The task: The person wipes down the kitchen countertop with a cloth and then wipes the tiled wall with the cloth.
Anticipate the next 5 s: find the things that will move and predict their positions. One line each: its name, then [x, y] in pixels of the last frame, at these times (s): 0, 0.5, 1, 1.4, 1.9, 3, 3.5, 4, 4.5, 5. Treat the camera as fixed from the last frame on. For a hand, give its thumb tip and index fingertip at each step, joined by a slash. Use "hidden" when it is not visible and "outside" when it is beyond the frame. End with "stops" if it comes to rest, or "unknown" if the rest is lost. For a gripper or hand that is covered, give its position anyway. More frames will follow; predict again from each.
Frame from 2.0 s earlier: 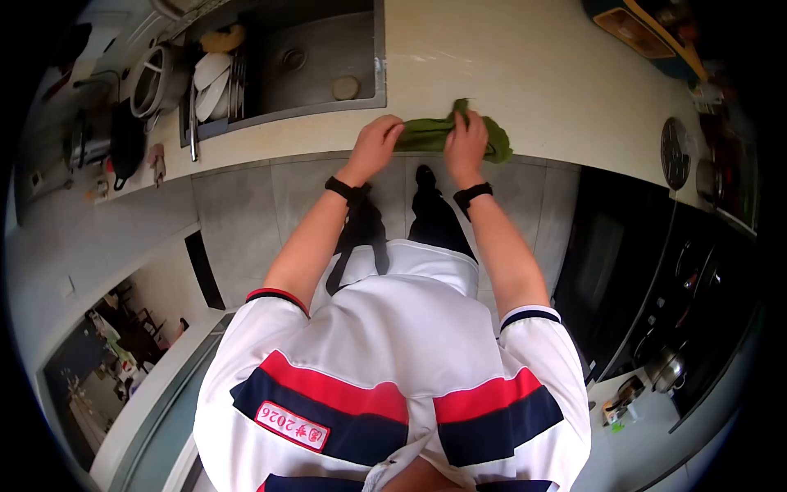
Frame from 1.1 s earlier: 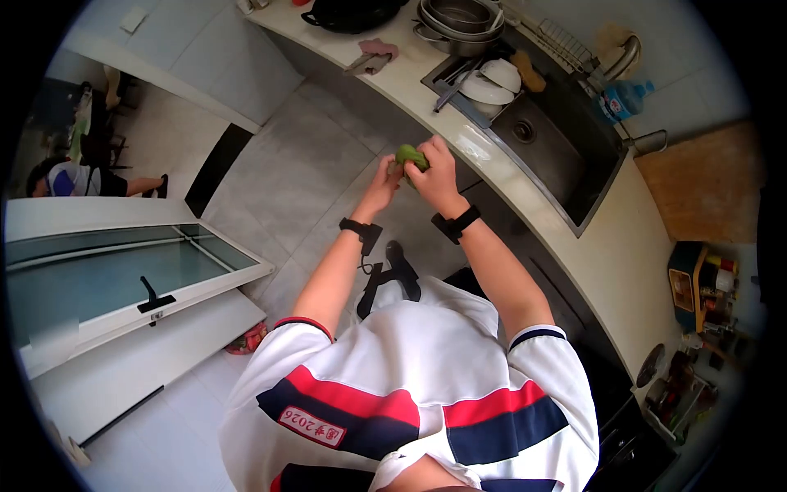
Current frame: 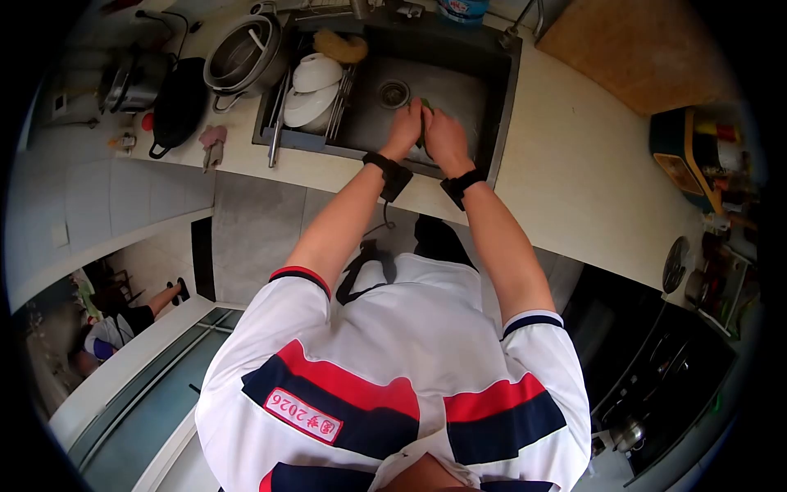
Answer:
green cloth: [425, 113] [417, 108] [404, 115] [403, 114] [443, 133] [499, 220] [468, 207] [501, 207] [556, 213] [504, 197]
left hand: [417, 95]/[423, 120] [405, 98]/[414, 97] [393, 109]/[403, 121] [384, 112]/[381, 99] [403, 107]/[398, 103] [451, 211]/[448, 203] [411, 183]/[412, 175] [469, 222]/[480, 203] [535, 236]/[544, 212] [482, 234]/[489, 212]
right hand: [423, 111]/[430, 122] [428, 97]/[432, 98] [397, 106]/[404, 116] [427, 106]/[442, 105] [486, 144]/[500, 140] [536, 221]/[552, 218] [492, 211]/[508, 203] [523, 208]/[543, 195] [578, 199]/[593, 188] [504, 162]/[515, 139]

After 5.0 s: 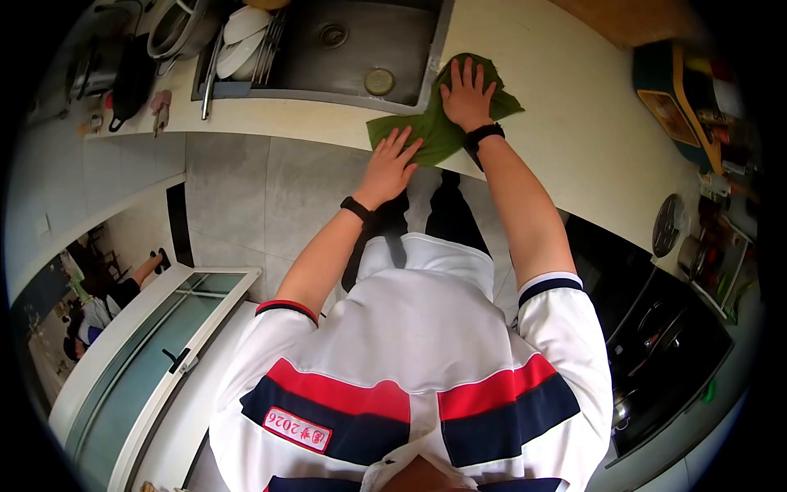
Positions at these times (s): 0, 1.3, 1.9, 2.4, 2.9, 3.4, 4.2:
green cloth: [441, 123] [550, 178] [546, 163] [442, 135] [507, 146] [570, 184] [442, 133]
left hand: [415, 166]/[421, 140] [516, 196]/[538, 179] [517, 195]/[531, 166] [443, 179]/[448, 149] [483, 182]/[485, 151] [546, 208]/[562, 185] [422, 173]/[424, 144]
right hand: [442, 85]/[454, 60] [565, 179]/[588, 169] [563, 138]/[584, 130] [430, 109]/[440, 79] [525, 135]/[543, 115] [590, 182]/[607, 171] [439, 100]/[449, 72]

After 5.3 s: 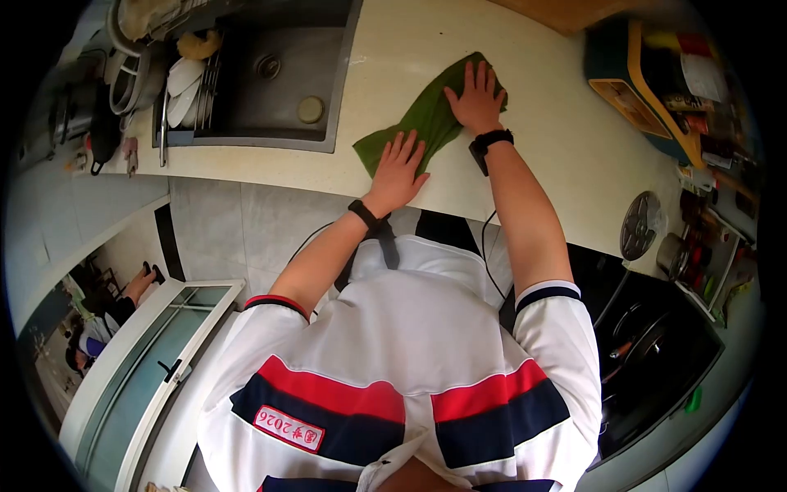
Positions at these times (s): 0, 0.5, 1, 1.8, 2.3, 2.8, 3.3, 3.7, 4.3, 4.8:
green cloth: [432, 117] [412, 117] [372, 145] [535, 216] [505, 195] [408, 180] [501, 208] [570, 233] [553, 227] [427, 198]
left hand: [426, 174]/[422, 143] [401, 171]/[401, 144] [351, 177]/[342, 174] [505, 232]/[510, 228] [460, 198]/[464, 192] [358, 186]/[359, 177] [472, 220]/[481, 207] [544, 242]/[562, 224] [522, 233]/[541, 217] [386, 205]/[397, 185]
right hand: [446, 89]/[471, 64] [405, 70]/[411, 37] [378, 124]/[382, 93] [550, 220]/[575, 211] [517, 202]/[545, 184] [409, 195]/[414, 160] [492, 227]/[525, 191] [563, 243]/[599, 223] [547, 237]/[582, 207] [434, 210]/[439, 175]

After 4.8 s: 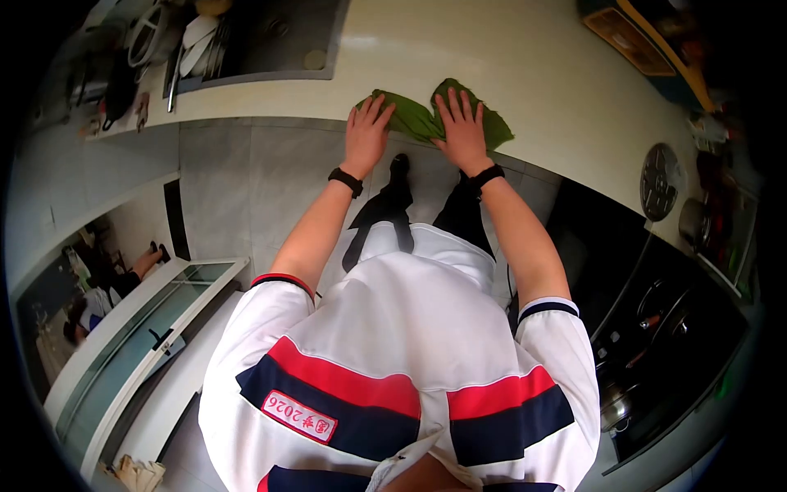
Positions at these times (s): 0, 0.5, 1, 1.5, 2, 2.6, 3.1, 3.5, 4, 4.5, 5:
green cloth: [427, 122] [370, 109] [446, 117] [375, 106] [257, 105] [222, 109] [307, 120] [298, 117] [253, 120] [221, 107] [220, 112]
left hand: [383, 130]/[393, 104] [342, 124]/[327, 90] [423, 137]/[427, 92] [347, 126]/[350, 87] [244, 124]/[238, 92] [209, 121]/[206, 97] [280, 128]/[288, 115] [264, 133]/[261, 120] [225, 127]/[219, 123] [193, 118]/[187, 112] [198, 121]/[189, 112]
right hand: [435, 139]/[437, 96] [393, 131]/[404, 88] [469, 147]/[508, 109] [400, 131]/[406, 88] [282, 125]/[266, 99] [250, 119]/[237, 102] [344, 127]/[337, 106] [354, 103]/[348, 91] [293, 111]/[285, 96] [259, 106]/[251, 100] [263, 111]/[253, 102]

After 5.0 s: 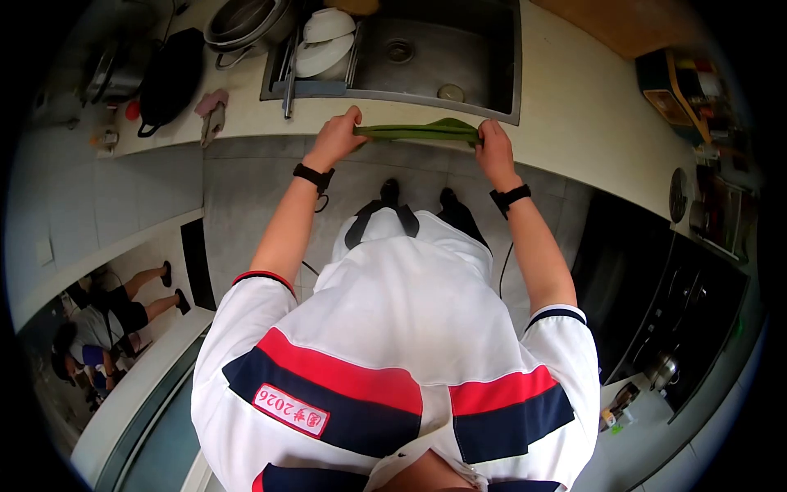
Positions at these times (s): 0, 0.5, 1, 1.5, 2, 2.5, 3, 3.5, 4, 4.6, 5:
green cloth: [421, 132] [450, 146] [504, 166] [481, 142] [381, 127] [437, 132] [551, 157] [539, 152] [495, 148] [458, 142] [431, 135]
left hand: [366, 136]/[355, 121] [393, 127]/[393, 121] [466, 132]/[468, 122] [441, 152]/[441, 120] [344, 145]/[333, 119] [416, 150]/[419, 122] [526, 172]/[536, 150] [510, 163]/[514, 139] [462, 163]/[460, 137] [423, 157]/[418, 131] [397, 143]/[393, 121]
right hand: [481, 143]/[483, 133] [496, 168]/[505, 159] [551, 184]/[554, 178] [527, 155]/[534, 143] [419, 153]/[416, 128] [464, 158]/[474, 134] [570, 172]/[581, 159] [558, 163]/[567, 146] [531, 171]/[528, 155] [507, 168]/[503, 152] [478, 159]/[475, 143]

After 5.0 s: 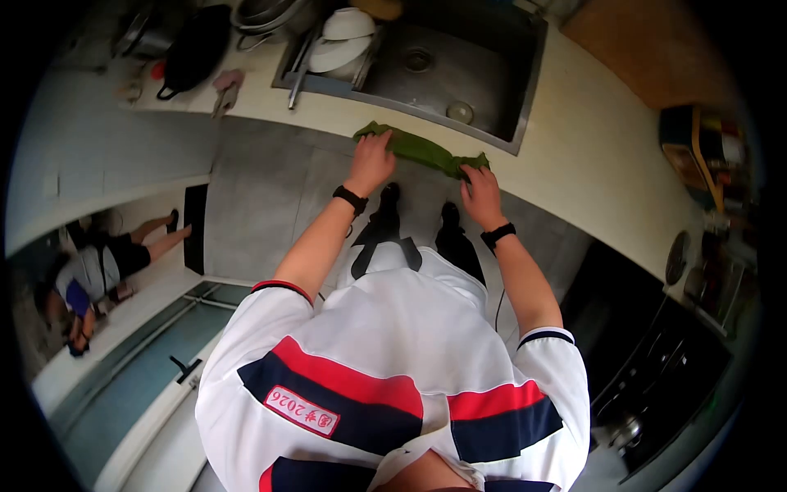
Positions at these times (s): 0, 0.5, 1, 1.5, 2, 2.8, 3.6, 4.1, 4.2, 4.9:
green cloth: [422, 150] [513, 184] [547, 188] [515, 181] [567, 208] [620, 225] [566, 196] [615, 226] [614, 222] [553, 194]
left hand: [388, 152]/[388, 129] [481, 187]/[493, 165] [511, 197]/[522, 177] [493, 190]/[500, 176] [544, 209]/[557, 192] [598, 223]/[605, 200] [539, 186]/[535, 160] [594, 216]/[594, 209] [595, 212]/[594, 206] [528, 172]/[521, 155]
right hand: [465, 182]/[464, 165] [544, 201]/[554, 192] [566, 183]/[585, 173] [524, 187]/[523, 163] [579, 224]/[596, 208] [629, 232]/[641, 226] [580, 212]/[597, 191] [633, 234]/[640, 226] [633, 224]/[641, 215] [554, 199]/[564, 173]

